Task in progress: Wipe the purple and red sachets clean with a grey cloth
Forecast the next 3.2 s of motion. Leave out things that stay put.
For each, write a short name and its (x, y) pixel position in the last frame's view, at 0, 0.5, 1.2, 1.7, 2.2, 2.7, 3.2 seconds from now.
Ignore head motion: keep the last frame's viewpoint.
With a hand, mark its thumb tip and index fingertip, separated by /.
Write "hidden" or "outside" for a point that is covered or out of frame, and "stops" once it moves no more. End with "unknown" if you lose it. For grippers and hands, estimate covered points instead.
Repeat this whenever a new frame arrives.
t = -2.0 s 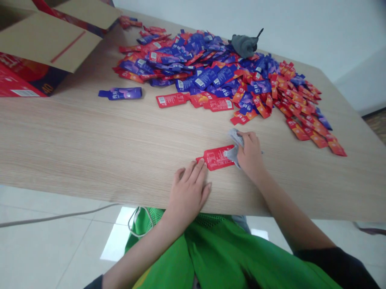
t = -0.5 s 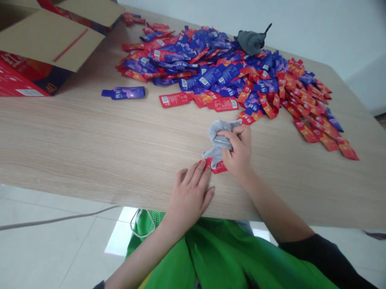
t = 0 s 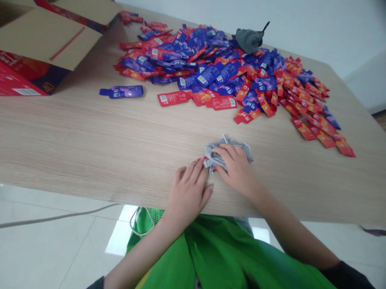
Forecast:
grey cloth: (226, 152) (220, 155) (222, 151) (216, 149) (229, 150) (250, 151) (276, 158)
red sachet: (218, 161) (221, 157) (219, 161) (217, 162) (221, 159) (225, 157) (228, 137)
left hand: (212, 185)/(210, 167) (212, 185)/(209, 167) (211, 184)/(210, 166) (210, 184)/(209, 167) (210, 184)/(209, 167) (207, 174)/(209, 167) (218, 141)/(218, 135)
right hand: (219, 163)/(214, 153) (210, 159)/(206, 151) (216, 156)/(213, 146) (221, 154)/(215, 142) (233, 159)/(223, 147) (253, 158)/(245, 148) (278, 159)/(272, 150)

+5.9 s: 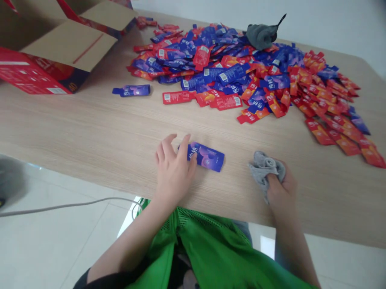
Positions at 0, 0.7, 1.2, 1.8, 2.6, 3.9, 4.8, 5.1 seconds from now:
grey cloth: (266, 172) (263, 168) (213, 143) (234, 147) (233, 145) (232, 145) (239, 137) (212, 145)
purple sachet: (205, 157) (207, 155) (208, 157) (211, 153) (212, 152) (214, 151) stops
left hand: (193, 154)/(189, 137) (237, 181)/(233, 156) (194, 169)/(194, 152) (195, 168)/(197, 151) (193, 168)/(197, 151) (191, 169)/(198, 150) (197, 168)/(199, 149) (198, 167)/(198, 152)
right hand: (266, 169)/(263, 163) (264, 167)/(262, 161) (210, 148)/(207, 138) (234, 149)/(230, 142) (235, 144)/(231, 136) (232, 149)/(227, 138) (242, 140)/(233, 130) (206, 150)/(200, 140)

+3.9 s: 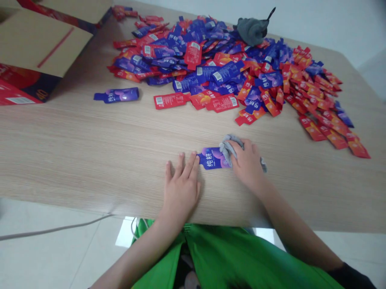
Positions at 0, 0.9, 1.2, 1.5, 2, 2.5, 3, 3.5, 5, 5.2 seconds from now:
grey cloth: (233, 149) (239, 141) (213, 151) (237, 150) (217, 154) (214, 143) (237, 143) (233, 146) (224, 141) (216, 151)
left hand: (193, 180)/(199, 158) (200, 177)/(200, 157) (201, 177)/(199, 159) unknown
right hand: (233, 153)/(227, 142) (242, 144)/(232, 134) (207, 157)/(199, 147) (239, 157)/(232, 143) (215, 164)/(207, 152) (215, 148)/(212, 138) (242, 145)/(235, 138) (236, 152)/(231, 142) (223, 148)/(225, 126) (211, 160)/(202, 148)

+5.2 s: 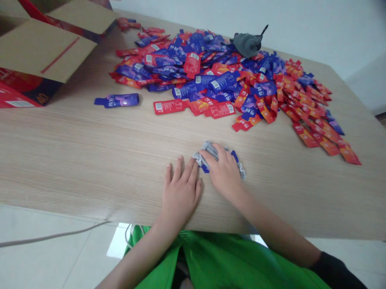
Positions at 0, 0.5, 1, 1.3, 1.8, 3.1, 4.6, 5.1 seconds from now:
grey cloth: (214, 156) (212, 152) (228, 144) (222, 152) (213, 160) (217, 162) (239, 153) (236, 157)
right hand: (209, 165)/(200, 153) (211, 160)/(203, 146) (225, 152)/(220, 139) (219, 162)/(213, 150) (210, 169)/(200, 156) (217, 173)/(201, 159) (241, 160)/(236, 146) (237, 168)/(230, 151)

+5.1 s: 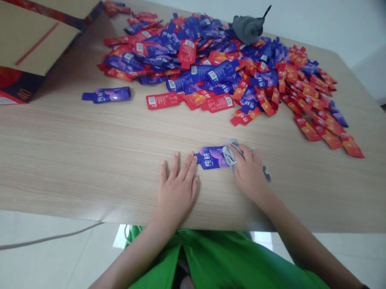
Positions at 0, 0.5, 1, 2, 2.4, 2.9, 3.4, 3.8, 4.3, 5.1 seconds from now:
grey cloth: (235, 153) (222, 161) (212, 154) (235, 146) (253, 148) (266, 157) (234, 150) (207, 153) (230, 156) (217, 164)
purple sachet: (215, 157) (215, 155) (216, 155) (216, 157) (220, 157) (222, 160) (219, 162) (221, 163) (219, 162) (215, 161)
left hand: (196, 177)/(197, 157) (196, 178)/(198, 158) (196, 178)/(197, 160) (196, 177)/(198, 159) (208, 164)/(202, 155) (199, 160)/(210, 160) (195, 176)/(201, 160) (198, 178)/(200, 165) unknown
right hand: (235, 164)/(228, 147) (224, 173)/(207, 159) (209, 163)/(202, 149) (236, 153)/(230, 141) (256, 149)/(249, 143) (271, 158)/(264, 154) (237, 153)/(233, 137) (202, 161)/(200, 145) (224, 163)/(224, 146) (219, 161)/(210, 154)

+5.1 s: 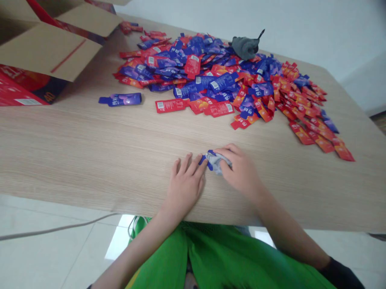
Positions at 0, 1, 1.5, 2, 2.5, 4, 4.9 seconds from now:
grey cloth: (219, 162) (215, 157) (216, 156) (236, 154) (251, 157) (236, 158) (231, 158)
right hand: (221, 159)/(212, 153) (210, 158)/(206, 155) (208, 159)/(207, 153) (231, 155)/(227, 154) (244, 154)/(240, 152) (231, 158)/(228, 158) (228, 156)/(223, 156)

